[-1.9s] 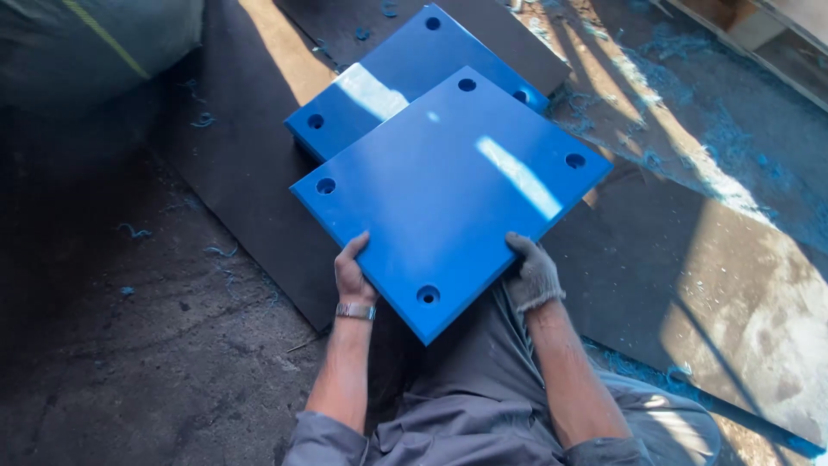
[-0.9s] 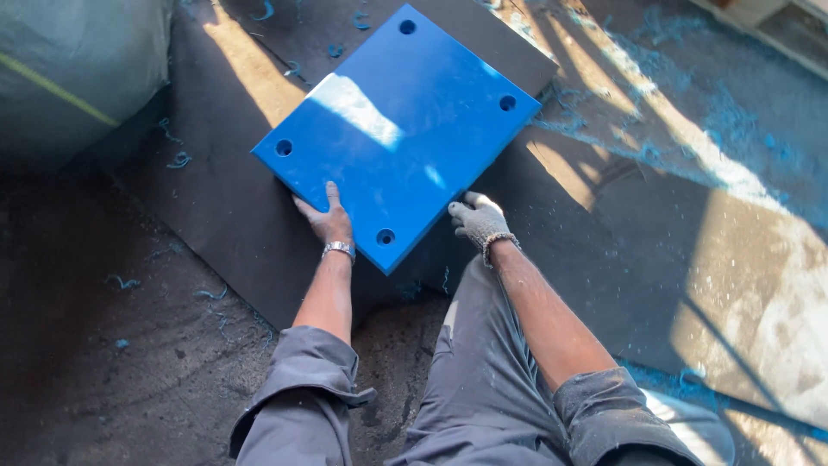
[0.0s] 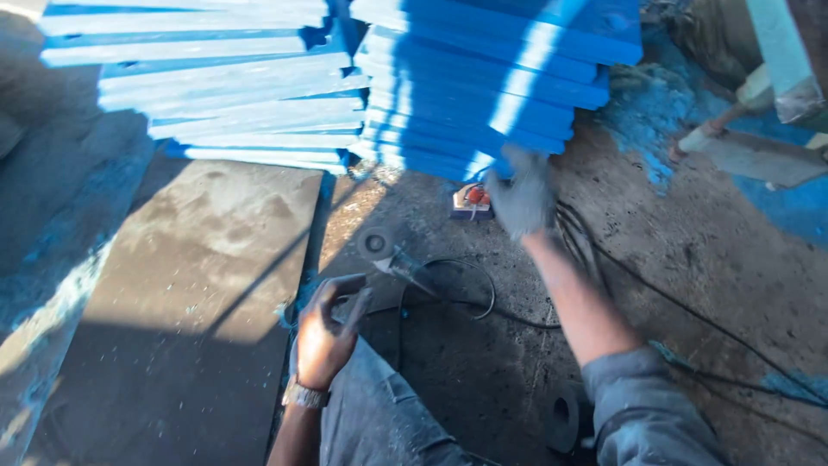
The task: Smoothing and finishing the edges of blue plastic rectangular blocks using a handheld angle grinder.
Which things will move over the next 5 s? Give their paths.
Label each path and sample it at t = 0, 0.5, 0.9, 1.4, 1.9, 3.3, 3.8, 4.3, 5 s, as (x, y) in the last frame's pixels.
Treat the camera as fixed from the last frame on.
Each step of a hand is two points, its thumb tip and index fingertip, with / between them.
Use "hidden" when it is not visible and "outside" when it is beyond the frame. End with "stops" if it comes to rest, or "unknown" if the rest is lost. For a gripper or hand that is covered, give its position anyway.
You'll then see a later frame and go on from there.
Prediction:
blue plastic block with four holes: (543, 10) (583, 5) (559, 46) (501, 122) (298, 269) outside outside (104, 458) (104, 433)
handheld angle grinder: (401, 268) (401, 268) (401, 268) (401, 268) hidden hidden hidden hidden (415, 279)
left hand: (365, 298)/(359, 280) (480, 251)/(475, 238) (454, 175)/(447, 170) (386, 166)/(389, 158) (234, 373)/(232, 361) outside outside (143, 450)/outside (155, 418)/(104, 434)
right hand: (490, 173)/(507, 150) (628, 64)/(654, 15) (588, 145)/(619, 112) (582, 233)/(591, 189) (437, 280)/(418, 255) (237, 341)/(197, 329) (236, 335)/(198, 321) (239, 320)/(203, 308) (360, 323)/(362, 297)

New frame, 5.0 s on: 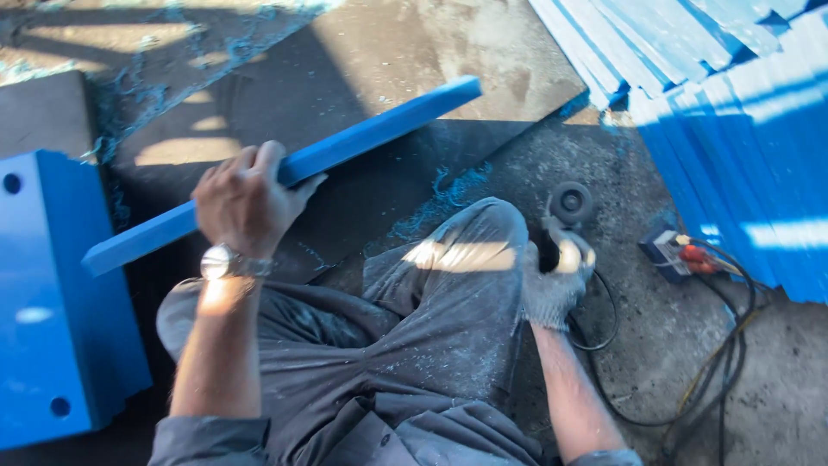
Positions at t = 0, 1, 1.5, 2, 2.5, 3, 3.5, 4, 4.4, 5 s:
blue plastic block with four holes: (295, 168) (306, 168) (307, 169) (310, 174) (310, 175) (309, 177) (312, 176) (315, 175) (311, 173) (310, 166)
handheld angle grinder: (559, 236) (590, 224) (552, 204) (543, 193) (539, 184) (480, 205) (465, 206) (517, 193) (480, 207) (519, 200)
left hand: (316, 182)/(275, 161) (325, 184)/(286, 167) (324, 188)/(288, 174) (322, 195)/(289, 175) (323, 196)/(292, 177) (324, 196)/(291, 177) (326, 199)/(294, 174) (327, 197)/(294, 170) (326, 197)/(293, 171) (252, 218)/(197, 202)
right hand: (519, 245)/(547, 226) (589, 266)/(553, 237) (558, 241)/(527, 197) (516, 223)/(523, 195) (517, 209)/(520, 190) (468, 249)/(478, 218) (452, 249)/(454, 223) (501, 212)/(501, 192) (469, 240)/(468, 220) (513, 207)/(507, 191)

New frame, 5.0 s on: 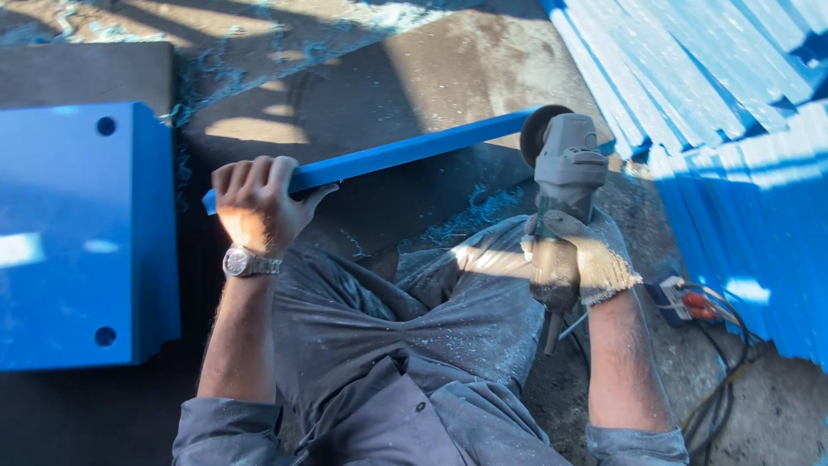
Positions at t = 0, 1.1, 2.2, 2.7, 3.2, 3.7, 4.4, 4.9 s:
blue plastic block with four holes: (386, 155) (369, 170) (371, 178) (371, 176) (371, 178) (378, 176) stops
handheld angle grinder: (561, 207) (489, 226) (320, 267) (264, 283) (271, 289) (328, 289) (286, 303) (486, 250)
left hand: (326, 192)/(290, 168) (280, 217)/(225, 199) (263, 218)/(221, 204) (264, 222)/(225, 207) (274, 221)/(225, 203) (277, 219)/(228, 204) (269, 222)/(230, 205) (288, 219)/(236, 202)
right hand: (556, 212)/(548, 201) (469, 244)/(468, 235) (315, 308)/(322, 276) (254, 328)/(273, 290) (258, 327)/(278, 294) (320, 324)/(324, 296) (266, 330)/(283, 304) (482, 259)/(463, 252)

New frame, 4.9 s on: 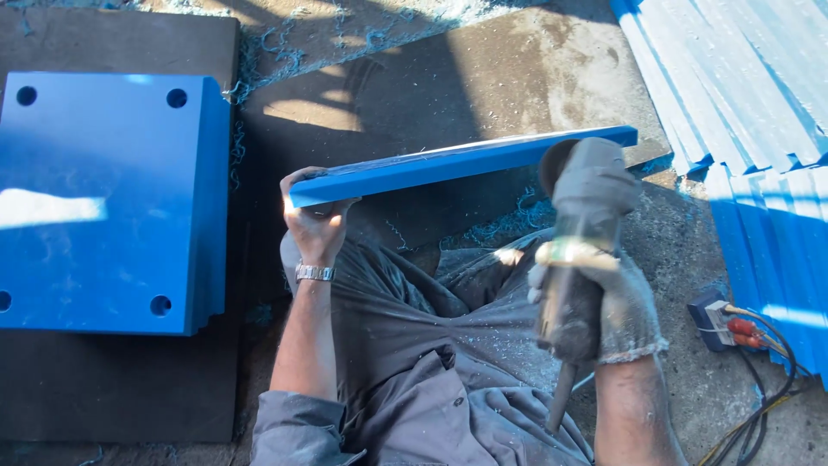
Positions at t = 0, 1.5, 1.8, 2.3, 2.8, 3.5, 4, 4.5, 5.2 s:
blue plastic block with four holes: (459, 160) (461, 130) (457, 86) (512, 84) (468, 146) (477, 144) (472, 143) (472, 143) (463, 147)
handheld angle grinder: (582, 246) (711, 266) (722, 289) (743, 279) (697, 256) (674, 232) (687, 214) (666, 211) (634, 223)
left hand: (361, 195)/(316, 172) (596, 111)/(611, 90) (567, 58)/(571, 27) (416, 115)/(395, 78) (383, 178)/(364, 156) (392, 182)/(362, 158) (391, 177)/(360, 159) (389, 175)/(360, 160) (386, 183)/(357, 158)
right hand: (584, 254)/(549, 246) (719, 278)/(668, 263) (721, 305)/(686, 283) (743, 315)/(684, 272) (687, 295)/(658, 247) (659, 257)/(657, 225) (674, 241)/(656, 216) (651, 239)/(639, 215) (623, 257)/(608, 227)

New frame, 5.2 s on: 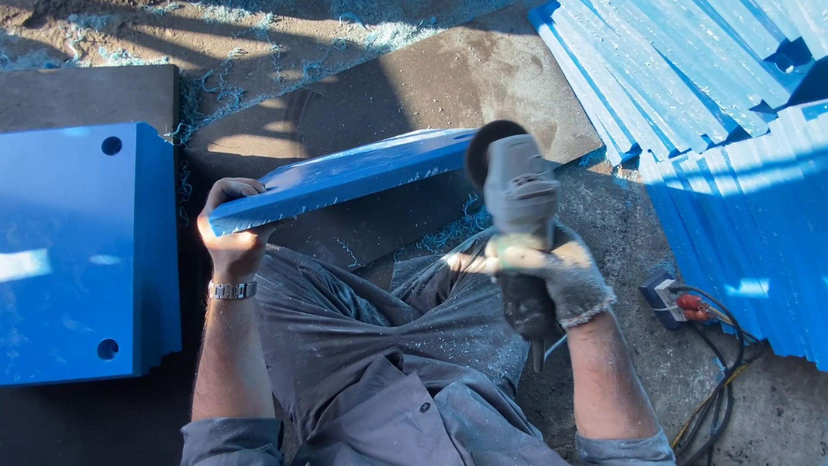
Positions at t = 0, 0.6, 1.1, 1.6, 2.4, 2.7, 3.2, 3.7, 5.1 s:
handheld angle grinder: (520, 227) (485, 236) (488, 234) (569, 226) (412, 254) (445, 260) (387, 268) (334, 285) (345, 286)
left hand: (287, 216)/(256, 195) (291, 218)/(259, 197) (291, 221)/(259, 195) (282, 227)/(259, 193) (271, 235)/(255, 197) (282, 229)/(262, 198) stops
right hand: (510, 260)/(502, 233) (474, 274)/(470, 246) (470, 279)/(468, 244) (535, 260)/(524, 233) (393, 302)/(395, 266) (430, 288)/(433, 254) (364, 310)/(371, 273) (311, 342)/(327, 299) (324, 326)/(339, 288)

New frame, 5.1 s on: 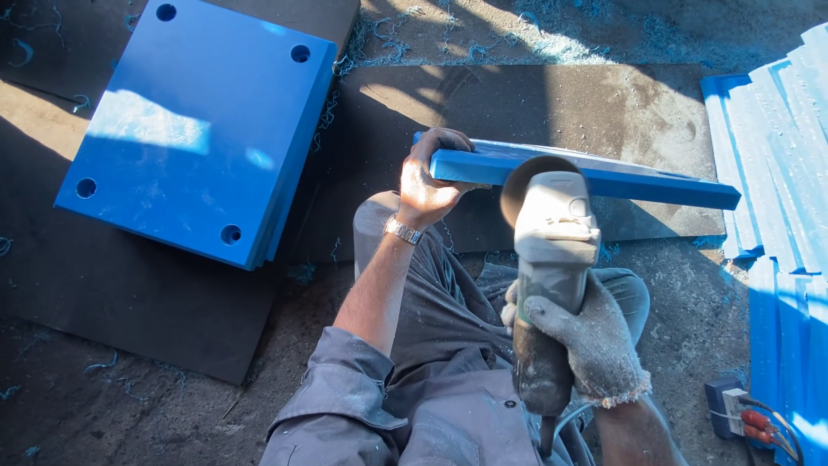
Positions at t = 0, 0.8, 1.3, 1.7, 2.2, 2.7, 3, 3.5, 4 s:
handheld angle grinder: (551, 272) (689, 303) (685, 309) (742, 310) (726, 299) (717, 293) (688, 288) stops
right hand: (527, 301)/(529, 269) (697, 311)/(651, 291) (692, 322)/(677, 281) (735, 307)/(704, 299) (714, 314)/(706, 285) (698, 314)/(690, 285) (663, 318)/(649, 286) (670, 316)/(653, 288) (668, 315)/(661, 285)

